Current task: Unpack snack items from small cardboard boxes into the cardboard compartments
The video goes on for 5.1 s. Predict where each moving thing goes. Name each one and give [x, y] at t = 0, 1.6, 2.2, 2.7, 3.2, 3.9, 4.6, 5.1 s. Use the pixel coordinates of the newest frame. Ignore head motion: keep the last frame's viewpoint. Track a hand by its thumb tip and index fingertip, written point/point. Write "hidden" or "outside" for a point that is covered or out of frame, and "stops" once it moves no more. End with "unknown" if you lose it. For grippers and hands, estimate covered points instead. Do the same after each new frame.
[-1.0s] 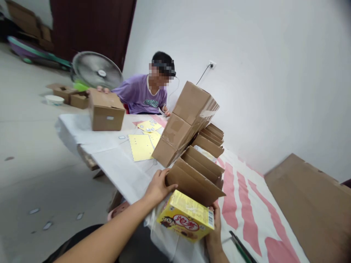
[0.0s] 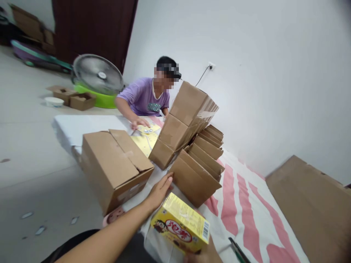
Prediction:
open brown cardboard box: [195, 175] [195, 158] stops
yellow snack box: [181, 226] [190, 175] stops
taped brown cardboard box: [115, 168] [115, 168] [129, 175] [183, 206] [197, 223] [193, 224] [194, 227] [206, 236]
right hand: outside/[187, 218] [93, 199]/[117, 158] [136, 207]/[140, 176] [201, 243]/[198, 211] [223, 252]/[217, 224] [199, 250]/[204, 206] [204, 257]/[207, 211] [254, 260]/[252, 243]

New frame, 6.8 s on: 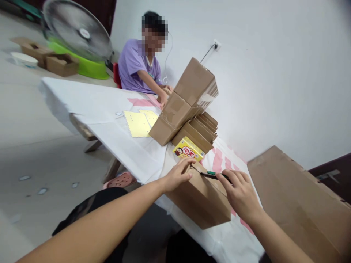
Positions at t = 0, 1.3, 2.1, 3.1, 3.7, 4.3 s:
taped brown cardboard box: [200, 197] [201, 194] [199, 194] [202, 190] stops
green utility knife: [215, 175] [231, 238] stops
right hand: [227, 181]/[216, 175] [235, 211]/[234, 205] [221, 188]/[218, 188] [245, 246]/[245, 248] [221, 259]/[216, 247] outside/[219, 261]

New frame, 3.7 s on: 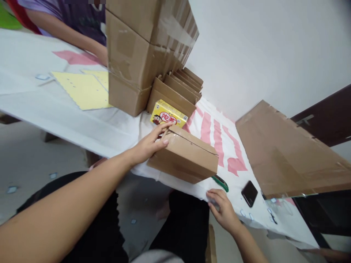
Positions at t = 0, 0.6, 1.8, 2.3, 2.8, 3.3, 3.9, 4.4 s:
taped brown cardboard box: [185, 154] [185, 154] [185, 154] [186, 158] [191, 160] [188, 170] [192, 164] [191, 165]
left hand: [169, 140]/[173, 124] [169, 140]/[173, 123] [168, 139]/[172, 123] [169, 139]/[171, 122] [163, 152]/[171, 146] [166, 159]/[171, 160] [174, 157]/[179, 156] [173, 158]/[181, 150]
right hand: [211, 201]/[205, 195] [213, 203]/[209, 203] [223, 202]/[221, 199] [217, 205]/[218, 197] [228, 176]/[223, 166] [214, 182]/[202, 173] [209, 173]/[202, 171] [199, 164]/[183, 148]

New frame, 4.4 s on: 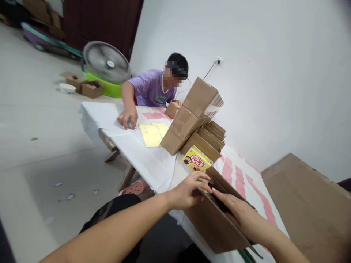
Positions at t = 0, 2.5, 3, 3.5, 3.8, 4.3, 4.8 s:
taped brown cardboard box: [219, 212] [213, 200] [214, 203] [200, 181] [202, 177] [210, 174] [210, 174]
blue snack packet: hidden hidden hidden hidden [241, 212] [251, 201] [256, 163]
left hand: [205, 199]/[212, 194] [218, 196]/[221, 184] [216, 196]/[219, 183] [192, 170]/[194, 166] [192, 165]/[193, 163] [230, 209]/[236, 167] [260, 156]/[246, 145]

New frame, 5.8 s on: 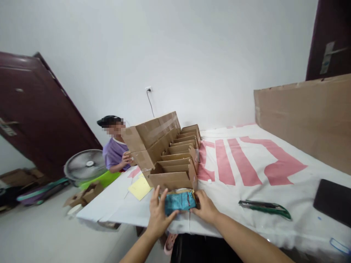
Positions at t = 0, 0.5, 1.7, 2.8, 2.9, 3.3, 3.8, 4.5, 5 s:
blue snack packet: [180, 201] [189, 192] [191, 173] [188, 171] stops
left hand: [175, 207]/[167, 190] [181, 200]/[181, 185] [187, 180]/[184, 168] [203, 164]/[201, 166] stops
right hand: [192, 211]/[193, 197] [197, 206]/[196, 193] [197, 206]/[195, 202] [194, 210]/[193, 204] stops

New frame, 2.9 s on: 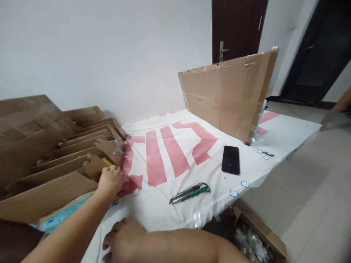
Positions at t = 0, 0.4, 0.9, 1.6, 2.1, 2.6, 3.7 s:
left hand: [120, 175]/[119, 179] [118, 175]/[117, 178] [118, 177]/[118, 179] [118, 177]/[121, 175] [120, 176]/[121, 175] [124, 175]/[121, 175] [26, 237]/[37, 232]
right hand: outside/[104, 251] outside/[103, 252] [103, 262]/[107, 250] [105, 261]/[105, 254] [106, 260]/[105, 254] [106, 260]/[105, 254] [108, 258]/[105, 257]

